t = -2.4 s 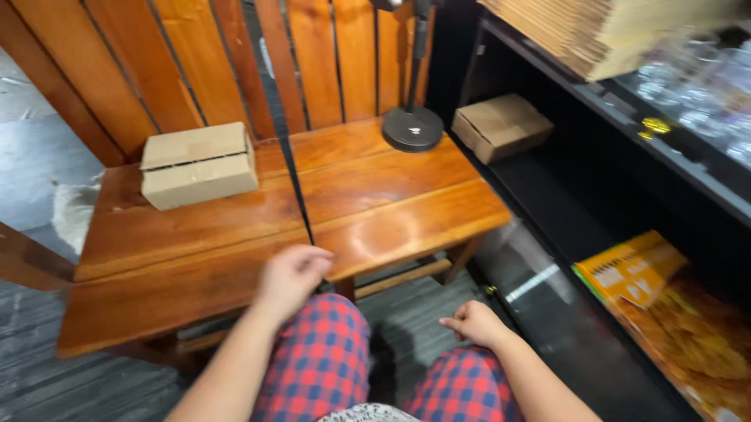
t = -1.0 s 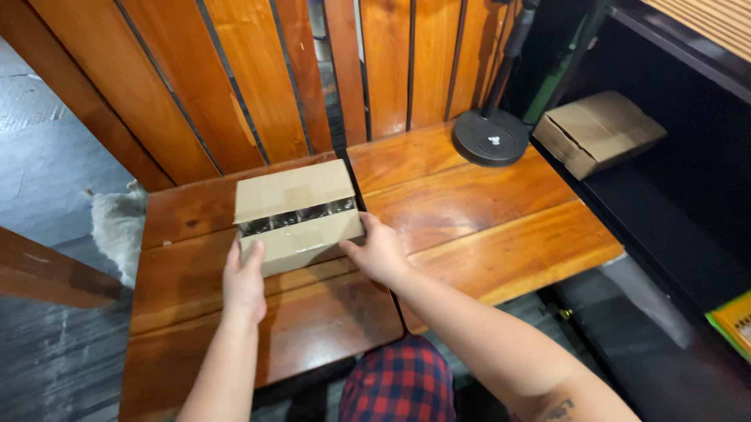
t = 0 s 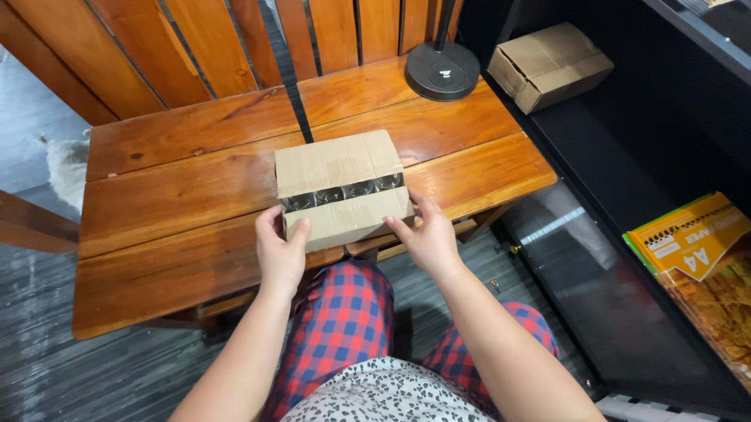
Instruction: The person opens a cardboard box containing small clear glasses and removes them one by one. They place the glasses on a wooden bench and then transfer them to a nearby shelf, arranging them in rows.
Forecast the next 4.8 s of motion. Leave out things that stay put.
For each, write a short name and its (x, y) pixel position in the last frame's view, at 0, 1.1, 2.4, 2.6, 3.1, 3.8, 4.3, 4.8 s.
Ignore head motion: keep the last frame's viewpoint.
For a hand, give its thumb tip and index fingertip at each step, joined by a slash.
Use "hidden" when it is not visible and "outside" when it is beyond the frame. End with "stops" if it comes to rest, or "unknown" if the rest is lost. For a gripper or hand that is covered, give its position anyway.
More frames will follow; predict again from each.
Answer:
left hand: (309, 226)/(279, 212) (292, 132)/(280, 137) (279, 227)/(288, 215) (264, 227)/(284, 232) (313, 340)/(291, 303) (327, 249)/(319, 241) (382, 223)/(381, 199) (382, 222)/(377, 198)
right hand: (387, 225)/(409, 198) (390, 225)/(409, 196) (418, 194)/(410, 192) (430, 187)/(423, 210) (407, 269)/(421, 245) (424, 216)/(430, 207) (407, 219)/(402, 192) (407, 224)/(402, 190)

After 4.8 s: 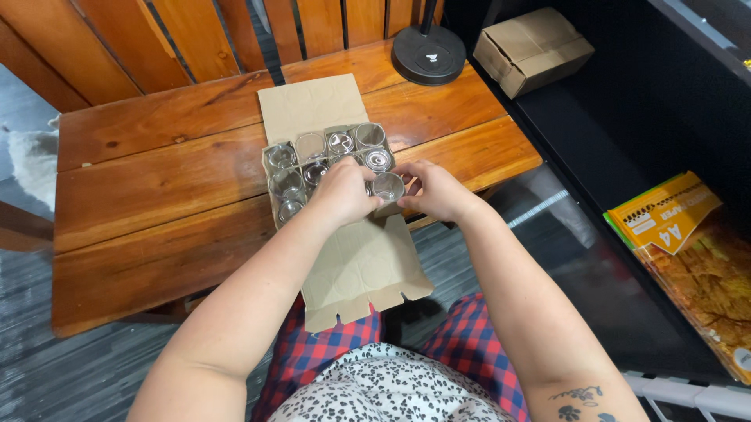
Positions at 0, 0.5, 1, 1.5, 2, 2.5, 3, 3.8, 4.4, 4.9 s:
small clear glass: (386, 188) (387, 173) (462, 119) (479, 84) (472, 71) (471, 77) stops
small clear glass: (375, 159) (375, 159) (375, 159) (375, 159) (375, 159) (375, 159) (375, 159) (379, 165) (382, 168) (409, 138)
left hand: (377, 210)/(371, 186) (390, 188)/(390, 159) (470, 122)/(464, 101) (496, 99)/(490, 79) (492, 77)/(477, 60) (480, 88)/(467, 62) (395, 163)/(389, 146) (373, 178)/(371, 163) (365, 170)/(374, 159) (405, 137)/(398, 161)
right hand: (401, 211)/(395, 177) (407, 193)/(408, 157) (459, 142)/(484, 103) (476, 92)/(503, 62) (469, 75)/(489, 51) (482, 83)/(503, 69) (426, 155)/(431, 141) (378, 189)/(389, 162) (375, 188)/(390, 162) (406, 161)/(437, 130)

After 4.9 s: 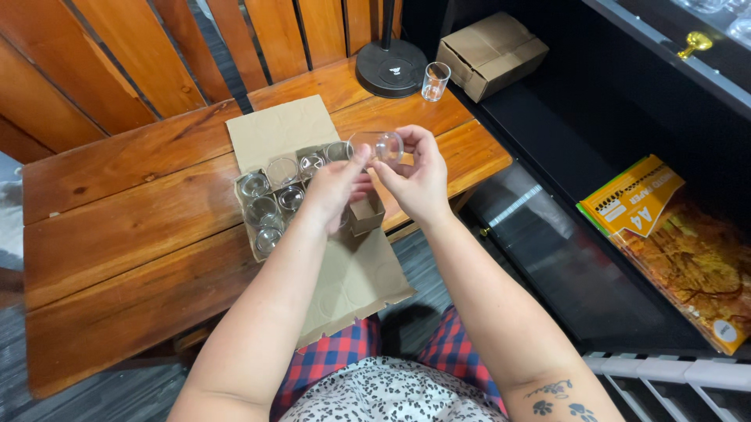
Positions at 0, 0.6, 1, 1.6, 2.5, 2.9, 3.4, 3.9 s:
small clear glass: (377, 148) (419, 141) (452, 138) (458, 102) (455, 92) (453, 97) stops
left hand: (370, 148)/(369, 171) (440, 160)/(413, 140) (469, 154)/(453, 130) (477, 113)/(469, 98) (473, 103)/(464, 93) (454, 118)/(452, 108) (336, 188)/(333, 176) (324, 221)/(325, 214)
right hand: (375, 171)/(401, 137) (420, 172)/(441, 149) (445, 159)/(466, 138) (449, 114)/(470, 99) (447, 103)/(468, 82) (455, 128)/(471, 115) (394, 181)/(399, 170) (346, 241)/(347, 210)

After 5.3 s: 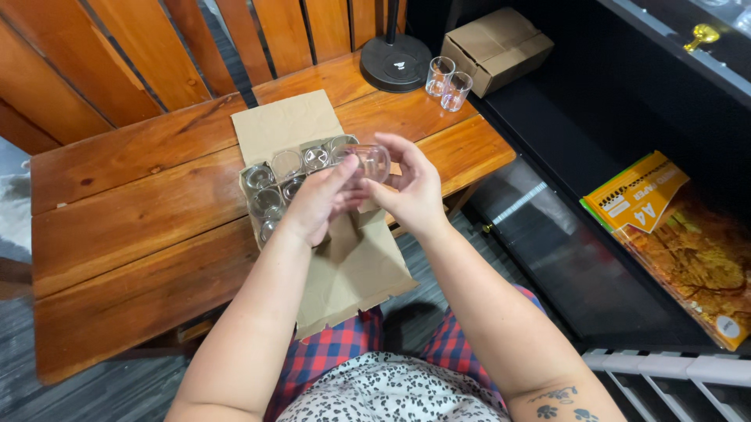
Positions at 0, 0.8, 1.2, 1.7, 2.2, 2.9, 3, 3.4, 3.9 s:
small clear glass: (366, 164) (420, 130) (422, 101) (417, 86) stops
left hand: (357, 162)/(367, 177) (435, 153)/(418, 123) (440, 114)/(422, 96) (435, 94)/(417, 79) (439, 86)/(414, 78) (434, 92)/(414, 89) (418, 108)/(404, 102) (305, 177)/(299, 172) (317, 198)/(315, 184)
right hand: (359, 189)/(379, 140) (416, 151)/(434, 131) (422, 120)/(437, 100) (419, 97)/(434, 82) (419, 94)/(433, 79) (425, 99)/(433, 83) (423, 108)/(430, 96) (389, 153)/(393, 143) (339, 211)/(341, 176)

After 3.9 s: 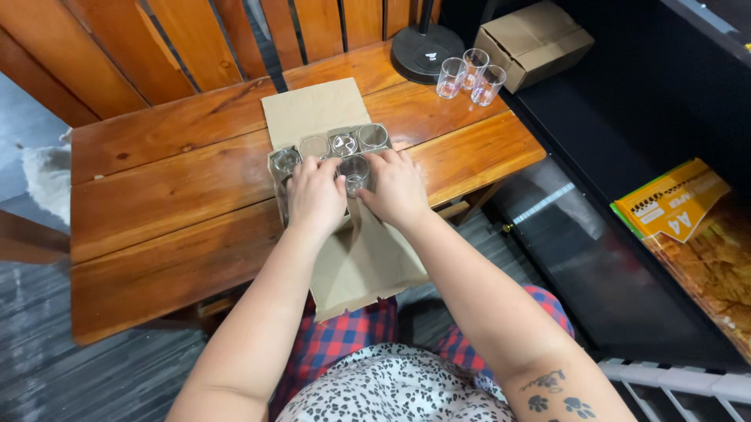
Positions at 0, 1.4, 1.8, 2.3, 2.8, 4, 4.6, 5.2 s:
small clear glass: (353, 173) (376, 139) (426, 136) (463, 126) (465, 98) stops
left hand: (342, 186)/(341, 171) (365, 164)/(362, 127) (434, 162)/(419, 123) (477, 140)/(463, 114) (484, 111)/(467, 92) (487, 103)/(471, 87) (338, 177)/(332, 164) (319, 227)/(318, 202)
right hand: (363, 200)/(368, 164) (372, 170)/(393, 126) (431, 165)/(452, 129) (465, 136)/(483, 121) (465, 110)/(481, 94) (474, 107)/(493, 95) (384, 159)/(392, 143) (346, 222)/(343, 196)

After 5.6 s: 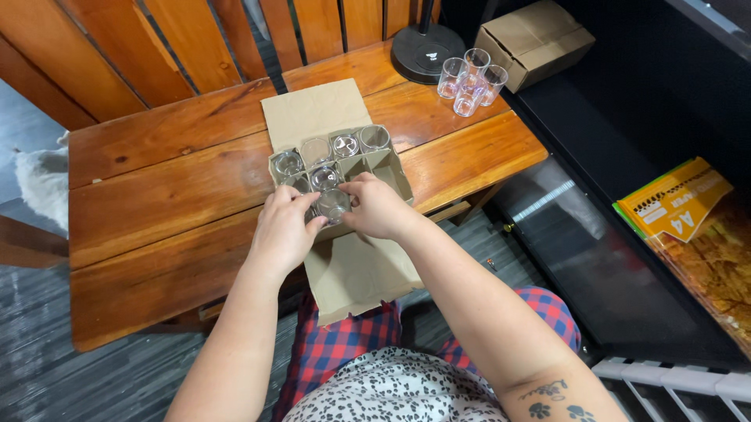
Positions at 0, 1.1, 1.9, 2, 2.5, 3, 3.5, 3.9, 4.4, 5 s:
small clear glass: (332, 205) (374, 153) (507, 120) (510, 117) (510, 100) stops
left hand: (323, 225)/(318, 204) (368, 171)/(353, 144) (515, 113)/(504, 113) (517, 118)/(507, 113) (530, 117)/(503, 101) (543, 110)/(512, 99) (535, 118)/(508, 106) (525, 166)/(504, 140) (378, 203)/(376, 188) (298, 237)/(292, 216)
right hand: (348, 222)/(344, 196) (377, 189)/(385, 134) (492, 135)/(525, 107) (498, 123)/(527, 103) (500, 107)/(533, 87) (504, 100)/(537, 81) (504, 103)/(552, 78) (495, 125)/(509, 116) (380, 181)/(383, 173) (323, 230)/(310, 211)

